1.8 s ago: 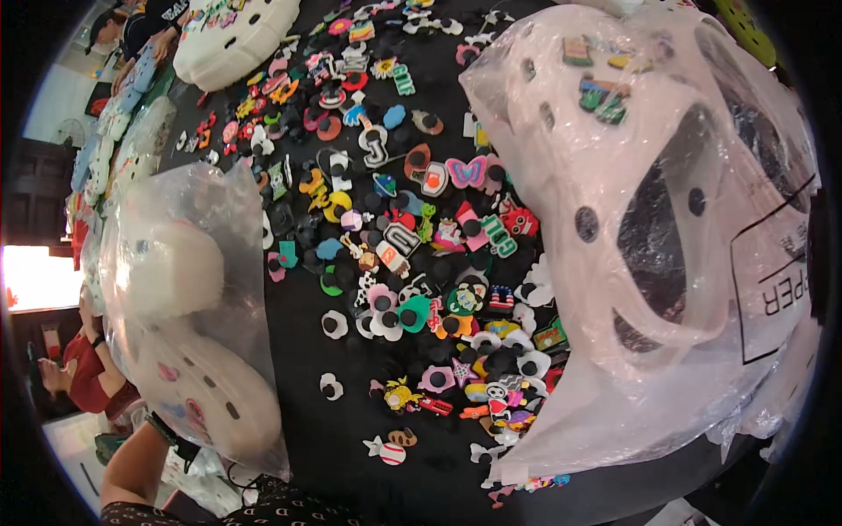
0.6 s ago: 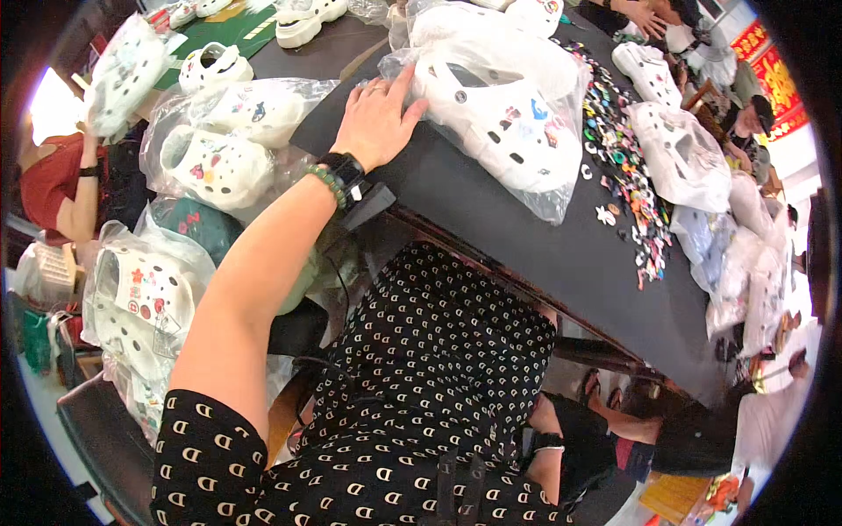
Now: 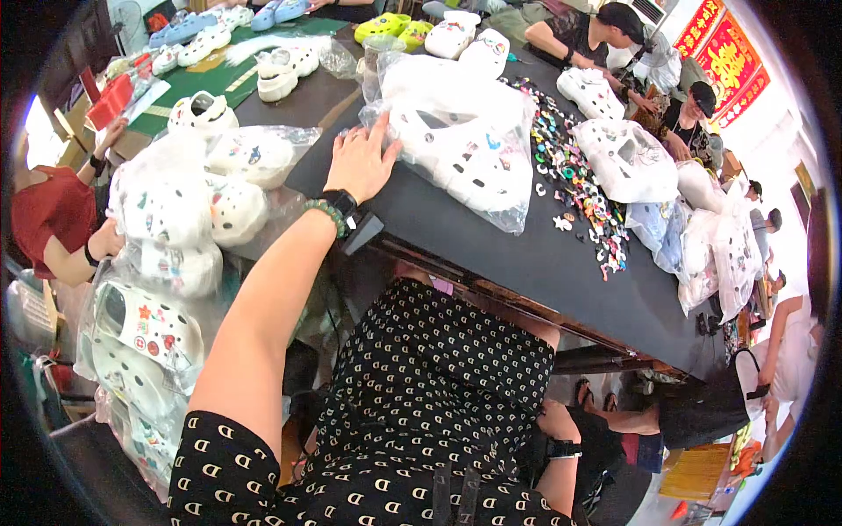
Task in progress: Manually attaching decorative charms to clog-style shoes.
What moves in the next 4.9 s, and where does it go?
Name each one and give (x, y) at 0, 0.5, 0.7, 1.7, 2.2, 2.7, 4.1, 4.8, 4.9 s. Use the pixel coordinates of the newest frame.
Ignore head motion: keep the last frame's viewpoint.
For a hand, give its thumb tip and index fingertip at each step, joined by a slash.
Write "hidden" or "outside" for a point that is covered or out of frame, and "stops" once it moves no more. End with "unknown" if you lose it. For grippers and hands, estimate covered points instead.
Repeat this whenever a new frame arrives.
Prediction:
clear plastic bag: (454, 131) (454, 131) (454, 131) (454, 131) (449, 131) (427, 148) (431, 139) (429, 143) (437, 150)
white clog with blue and pink charms: (463, 155) (463, 155) (463, 155) (463, 155) (473, 152) (469, 168) (562, 172) stops
white clog with star and flower charms: (458, 92) (458, 92) (458, 92) (458, 92) (463, 79) (447, 91) (637, 126) stops
left hand: (395, 145)/(381, 113) (393, 148)/(380, 117) (393, 146)/(378, 117) (381, 147)/(366, 111) (376, 162)/(384, 134) (346, 224)/(335, 179) (352, 116)/(341, 89) (358, 140)/(368, 108) (381, 144)/(379, 104)
right hand: (539, 413)/(538, 407) (538, 396)/(539, 392) (530, 383)/(534, 364) (490, 340)/(483, 320) (531, 269)/(544, 242) (524, 218)/(526, 206) (509, 217)/(515, 213) (504, 216)/(509, 210) (514, 222)/(520, 217)

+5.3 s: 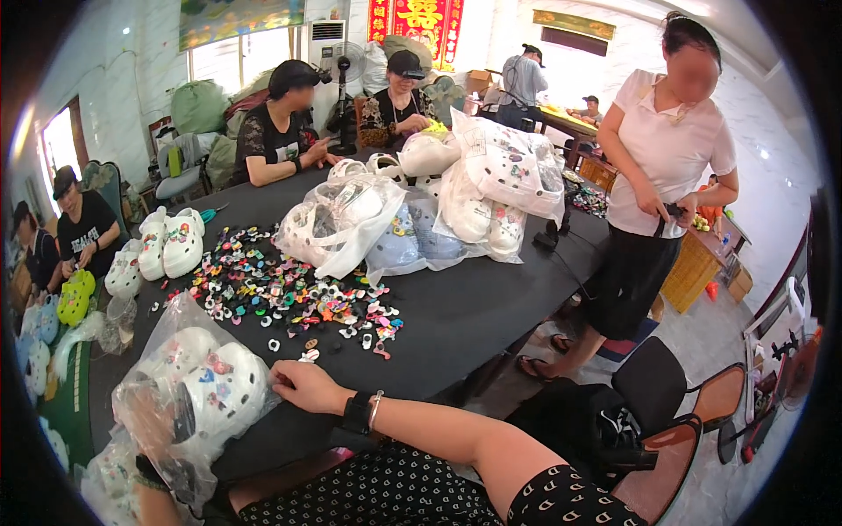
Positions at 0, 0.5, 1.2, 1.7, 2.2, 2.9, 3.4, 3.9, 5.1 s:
clear plastic bag: (191, 388) (219, 423) (224, 439) (338, 352) (393, 350) (268, 462) (257, 470) (306, 433) (273, 449)
white clog with blue and pink charms: (217, 398) (223, 463) (243, 489) (244, 463) (206, 409) (225, 407) stops
white clog with star and flower charms: (174, 366) (169, 421) (186, 436) (187, 410) (155, 394) (169, 394) stops
left hand: (166, 410)/(141, 389) (189, 467)/(172, 439) (195, 487)/(185, 474) (215, 458)/(199, 448) (190, 401)/(177, 402) (347, 508)/(322, 465) (241, 513)/(251, 488) (304, 481)/(287, 456) (235, 468)/(224, 461)
right hand: (276, 387)/(276, 379) (325, 380)/(329, 375) (313, 411)/(306, 401) (438, 300)/(437, 295) (485, 321)/(482, 313) (342, 515)/(333, 505) (320, 507)/(306, 491) (335, 490)/(310, 487) (308, 520)/(292, 507)

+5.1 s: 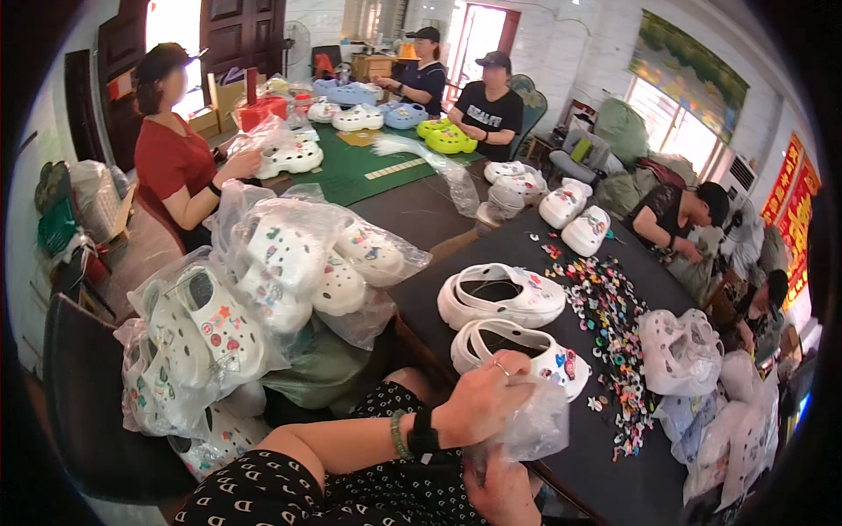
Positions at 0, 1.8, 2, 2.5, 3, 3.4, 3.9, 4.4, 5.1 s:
clear plastic bag: (529, 418) (487, 444) (486, 441) (489, 409) (544, 414) (515, 378) (500, 261) (471, 236) (486, 256)
left hand: (518, 401)/(525, 392) (469, 424)/(475, 397) (471, 437)/(492, 417) (476, 416)/(494, 391) (518, 472)/(536, 407) (501, 404)/(500, 364) (483, 274)/(501, 260) (451, 248)/(464, 233) (469, 265)/(477, 249)
right hand: (476, 470)/(488, 455) (507, 437)/(493, 425) (492, 444)/(487, 427) (478, 438)/(495, 410) (558, 418)/(571, 414) (484, 434)/(499, 406) (550, 414)/(557, 394) (534, 323)/(539, 297) (517, 298)/(520, 298)

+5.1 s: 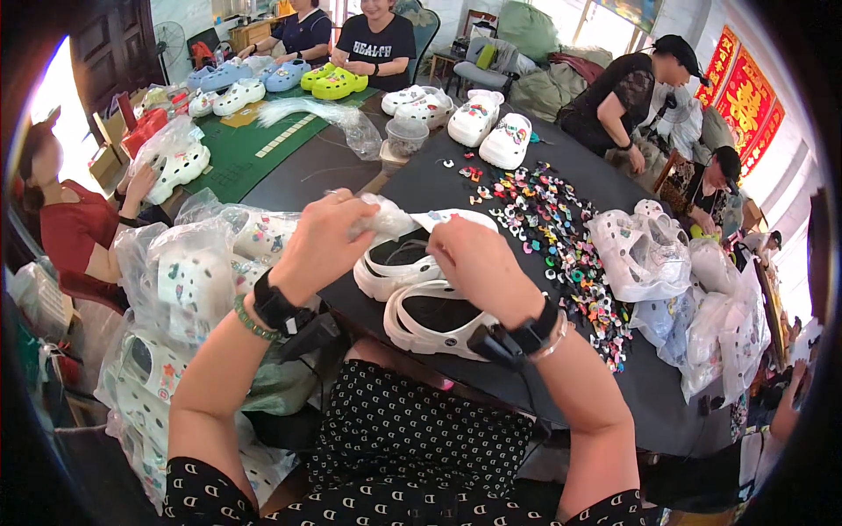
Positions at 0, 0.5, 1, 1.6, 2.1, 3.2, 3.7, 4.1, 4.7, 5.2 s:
clear plastic bag: (387, 218) hidden hidden (416, 239) stops
white clog with blue and pink charms: (445, 320) (474, 318) (488, 320) (491, 324) (467, 337) (477, 321) (477, 325) (469, 328) (479, 334) (456, 330)
white clog with star and flower charms: (418, 252) (440, 243) (431, 237) (423, 249) stops
small pink charm: hidden hidden hidden hidden hidden hidden hidden hidden (580, 286) (485, 306)
left hand: (371, 234)/(374, 213) (426, 240)/(427, 233) (429, 247)/(437, 233) (449, 280)/(444, 264) (396, 262)/(389, 244) (482, 300)/(487, 302) (480, 320)/(480, 321) (478, 326)/(482, 322) (496, 331)/(494, 331) (479, 325)/(482, 318)
right hand: (437, 254)/(441, 252) (442, 330)/(439, 321) (448, 330)/(444, 320) (433, 340)/(427, 326) (415, 364)/(406, 335) (520, 361)/(529, 332) (554, 307)/(563, 295) (556, 300)/(561, 297) (576, 283)/(573, 280) (496, 311)/(500, 304)

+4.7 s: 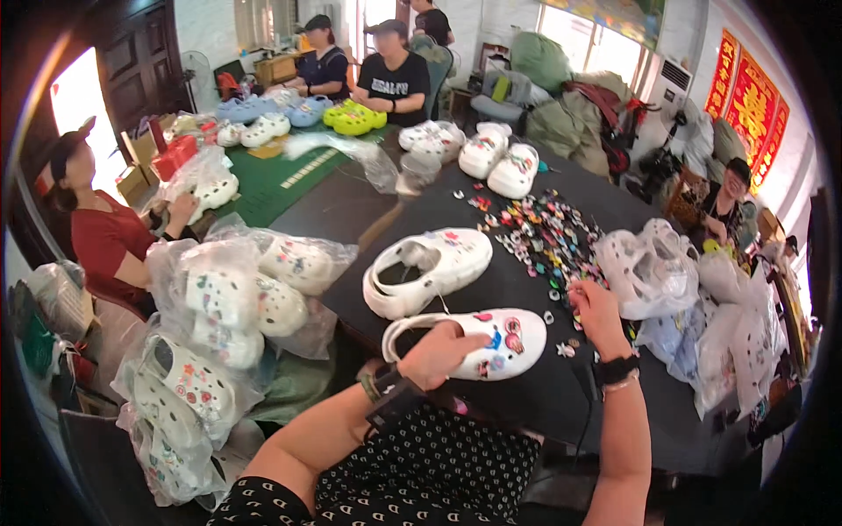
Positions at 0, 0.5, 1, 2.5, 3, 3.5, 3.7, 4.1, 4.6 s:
white clog with blue and pink charms: (474, 343) (454, 340) (443, 345) (469, 352) (461, 351) stops
small pink charm: (576, 296) (475, 313) hidden hidden hidden hidden hidden hidden hidden
left hand: (489, 340)/(489, 340) (473, 334)/(478, 329) (480, 340)/(485, 330) (510, 360)/(510, 336) (496, 365)/(502, 340) (497, 371)/(497, 346) (495, 364)/(496, 341) (489, 368)/(494, 342) (490, 337)/(468, 349)
right hand: (572, 293)/(569, 290) (486, 318)/(489, 312) (490, 330)/(488, 327) (520, 365)/(518, 331) (508, 363)/(506, 332) (506, 364)/(505, 336) (504, 361)/(505, 332) (500, 364)/(502, 336) (528, 363)/(531, 335)

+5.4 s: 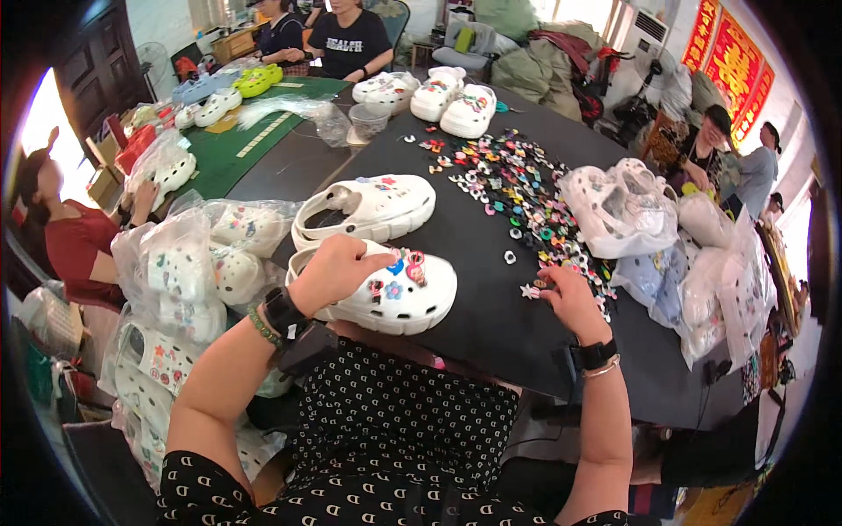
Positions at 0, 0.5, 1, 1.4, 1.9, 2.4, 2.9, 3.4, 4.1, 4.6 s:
white clog with blue and pink charms: (379, 287) (372, 267) (385, 264) stops
white clog with star and flower charms: (364, 212) (364, 212) (370, 207) (391, 199) (388, 201) (387, 203) (387, 205) (388, 204) (392, 204) (392, 192)
small red charm: hidden hidden hidden hidden (426, 189) (429, 209) (425, 212) (421, 210) (420, 209) hidden
left hand: (393, 260)/(358, 272) (380, 230)/(354, 239) (386, 188)/(357, 212) (393, 213)/(386, 202) (401, 215)/(389, 211) (406, 220)/(390, 218) (404, 224)/(394, 219) (404, 221)/(390, 218) (408, 220)/(394, 217) (379, 204)/(361, 196)
right hand: (542, 295)/(542, 279) (552, 297)/(550, 286) (549, 298)/(550, 287) (543, 274)/(548, 268) (435, 201)/(435, 195) (435, 210)/(430, 192) (433, 217)/(418, 166) (425, 215)/(430, 163) (433, 213)/(447, 176) (504, 311)/(513, 279)

